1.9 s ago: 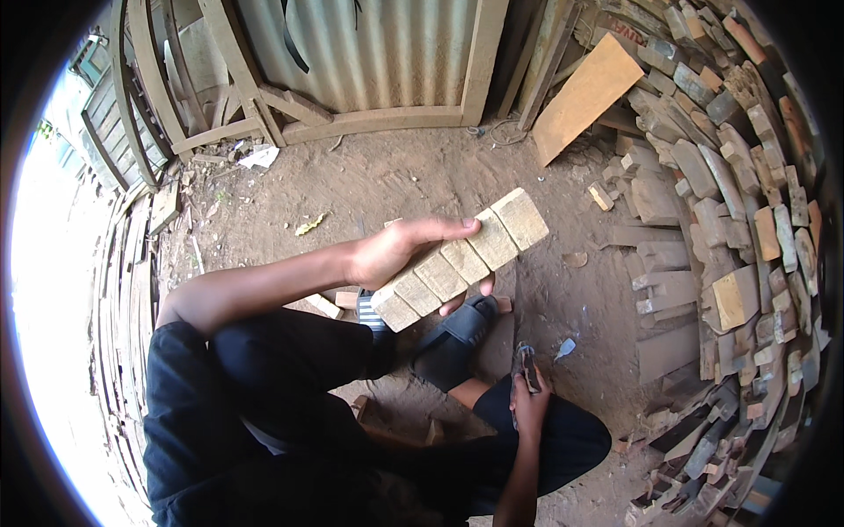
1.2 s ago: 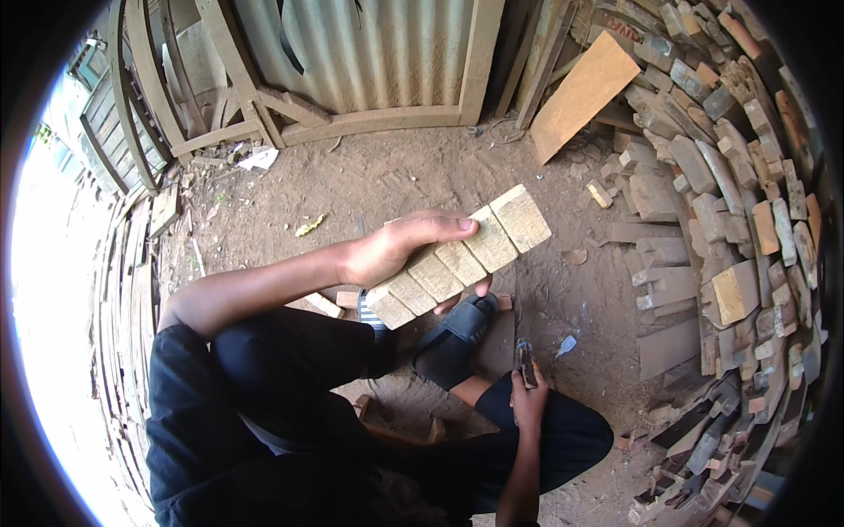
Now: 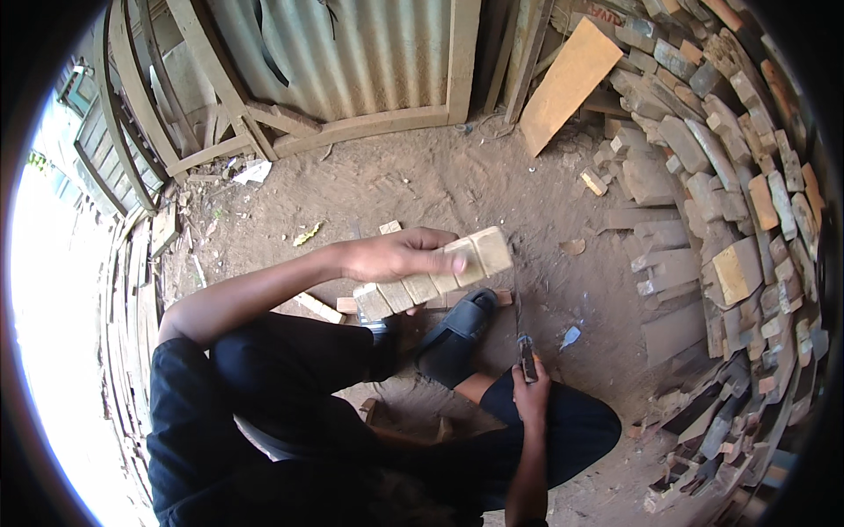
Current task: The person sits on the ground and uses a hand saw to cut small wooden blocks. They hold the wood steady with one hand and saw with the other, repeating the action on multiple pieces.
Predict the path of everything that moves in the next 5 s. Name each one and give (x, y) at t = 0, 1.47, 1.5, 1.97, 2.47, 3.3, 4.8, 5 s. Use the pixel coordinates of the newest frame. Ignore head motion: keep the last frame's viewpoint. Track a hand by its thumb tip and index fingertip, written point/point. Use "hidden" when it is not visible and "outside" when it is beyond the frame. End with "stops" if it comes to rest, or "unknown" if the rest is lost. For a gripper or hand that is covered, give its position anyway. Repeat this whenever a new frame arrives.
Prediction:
notched wooden block: (434, 279) (440, 300) (441, 300) (441, 301) (439, 298) stops
hand saw: (522, 335) (464, 359) (464, 358) (459, 358) (455, 395) (454, 405) (461, 414) (458, 393)
left hand: (461, 269)/(460, 274) (441, 312)/(434, 286) (441, 314)/(433, 288) (431, 306)/(437, 292) (434, 309)/(430, 289) stops
right hand: (519, 365)/(522, 364) (466, 420)/(475, 401) (465, 418)/(474, 398) (460, 410)/(471, 388) (455, 452)/(470, 428) (458, 468)/(468, 438) (463, 469)/(477, 434) (463, 457)/(475, 421)

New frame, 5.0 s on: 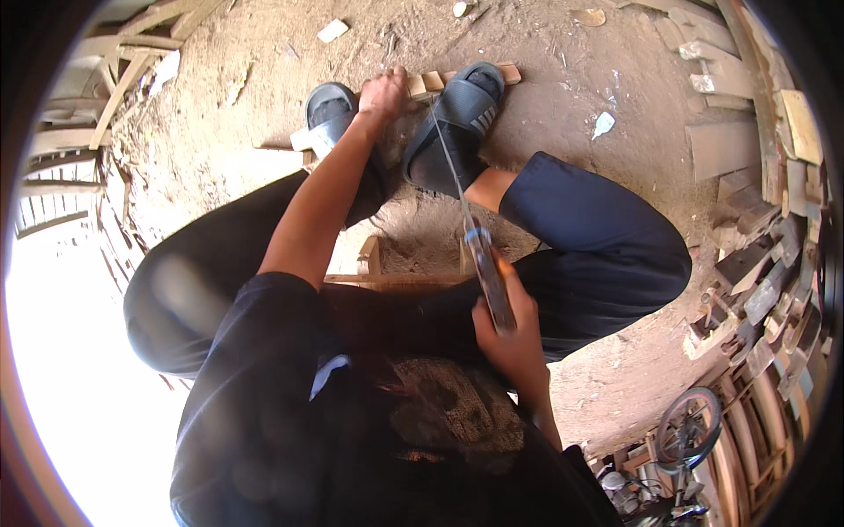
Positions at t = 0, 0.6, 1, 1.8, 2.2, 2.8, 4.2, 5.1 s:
hand saw: (468, 217) (469, 208) (471, 211) (484, 250) (484, 252) (477, 246) (472, 235) (482, 218)
right hand: (491, 312)/(500, 257) (487, 309)/(491, 261) (494, 311)/(502, 258) (498, 327)/(500, 282) (501, 332)/(508, 284) (497, 327)/(501, 275) (491, 322)/(499, 272) (503, 313)/(511, 260)

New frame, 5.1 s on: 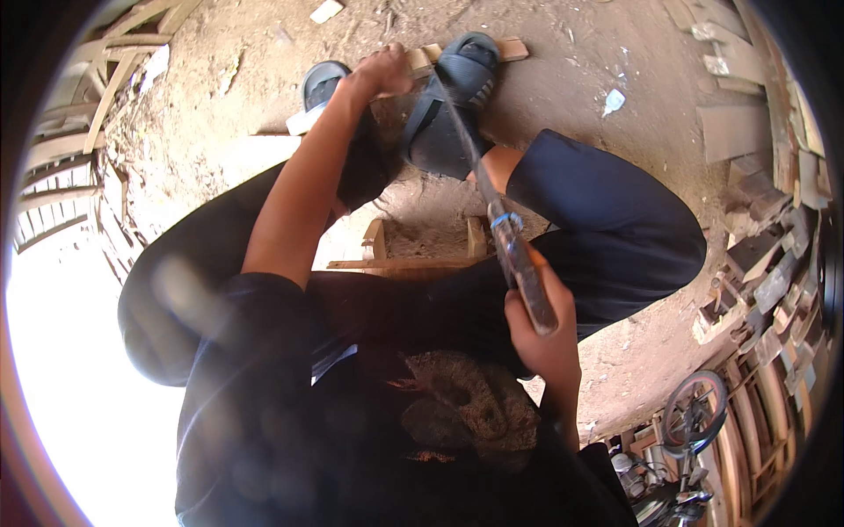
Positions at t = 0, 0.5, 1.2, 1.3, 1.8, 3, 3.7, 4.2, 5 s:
hand saw: (492, 200) (489, 191) (481, 197) (489, 230) (476, 199) (479, 224) (474, 204) (475, 217) (467, 195)
left hand: (416, 76)/(395, 53) (402, 47)/(398, 53) (405, 44)/(397, 50) (407, 45)/(400, 52) (403, 39)/(395, 48) (415, 48)/(404, 56) (412, 47)/(405, 49) (415, 61)/(407, 50) (421, 72)/(396, 53)
right hand: (516, 300)/(524, 244) (520, 299)/(524, 241) (504, 300)/(508, 249) (507, 316)/(513, 260) (496, 299)/(505, 242) (504, 316)/(507, 264) (499, 300)/(500, 251) (499, 308)/(503, 261) (479, 296)/(489, 246)

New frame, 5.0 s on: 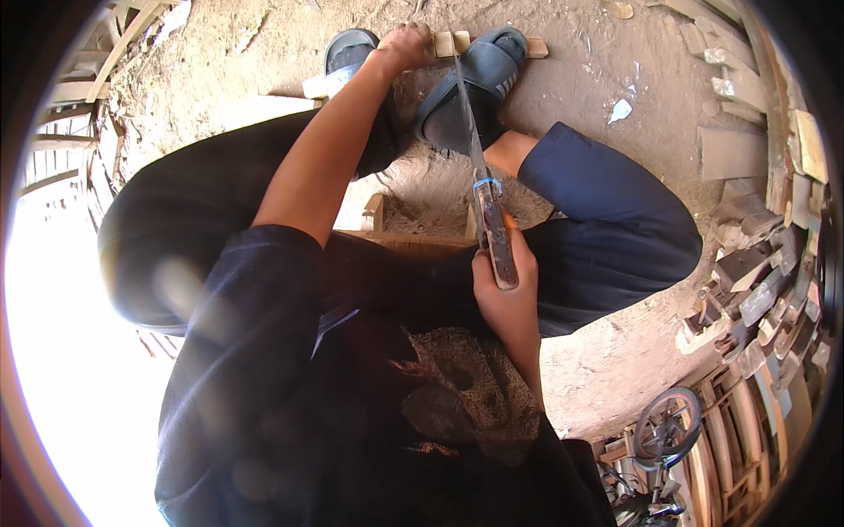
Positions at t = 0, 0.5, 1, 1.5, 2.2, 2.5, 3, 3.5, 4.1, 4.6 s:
hand saw: (480, 169) (491, 217) (485, 163) (490, 215) (482, 208) (484, 214) (483, 163) (488, 213) (487, 205) (481, 169)
right hand: (484, 270)/(497, 222) (495, 294)/(509, 243) (498, 265)/(504, 220) (494, 295)/(511, 245) (489, 292)/(500, 242) (496, 295)/(510, 241) (491, 271)/(499, 223) (492, 295)/(506, 241) (495, 295)/(513, 240) (494, 272)/(505, 217)

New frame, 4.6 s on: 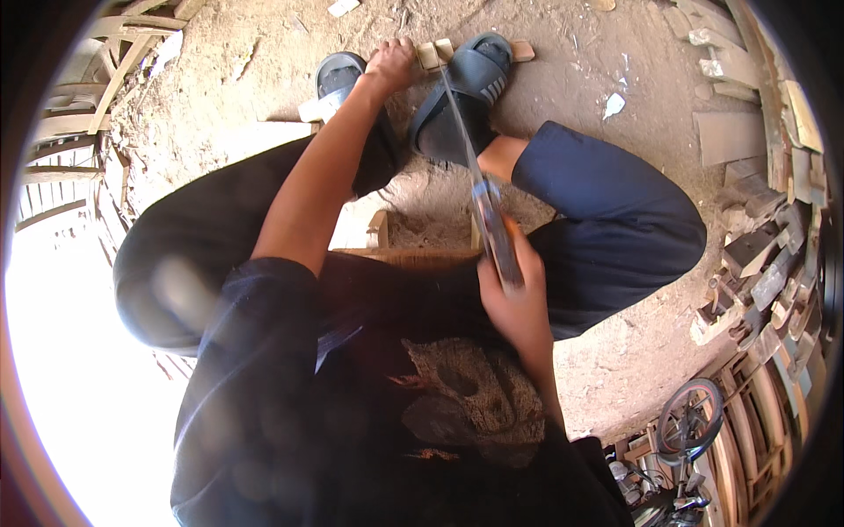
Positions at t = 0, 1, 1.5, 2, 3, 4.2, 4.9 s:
notched wooden block: (423, 57) (427, 56) (420, 56) (416, 55) (421, 58) (410, 58) (407, 63)
hand saw: (477, 179) (478, 171) (486, 247) (514, 255) (500, 200) (489, 227) (480, 238)
right hand: (497, 279)/(504, 224) (485, 274)/(502, 222) (490, 325)/(507, 268) (536, 356)/(549, 301) (516, 288)/(526, 237) (489, 310)/(515, 252) (483, 316)/(505, 260)

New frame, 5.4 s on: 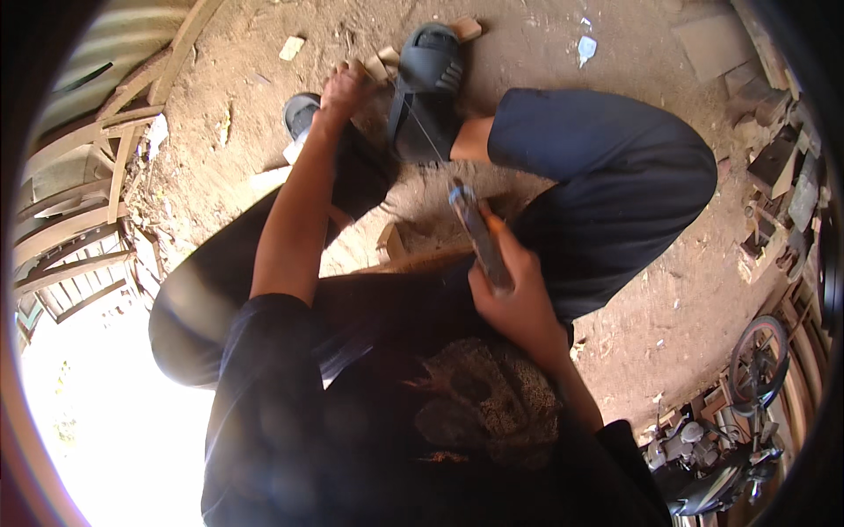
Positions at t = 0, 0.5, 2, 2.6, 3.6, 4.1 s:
hand saw: (452, 184) (461, 221) (455, 186) (460, 219) (465, 212) (467, 215)
right hand: (481, 276)/(489, 215) (483, 301)/(490, 242) (496, 276)/(494, 220) (493, 298)/(493, 242) (501, 295)/(497, 241) (503, 296)/(500, 244)

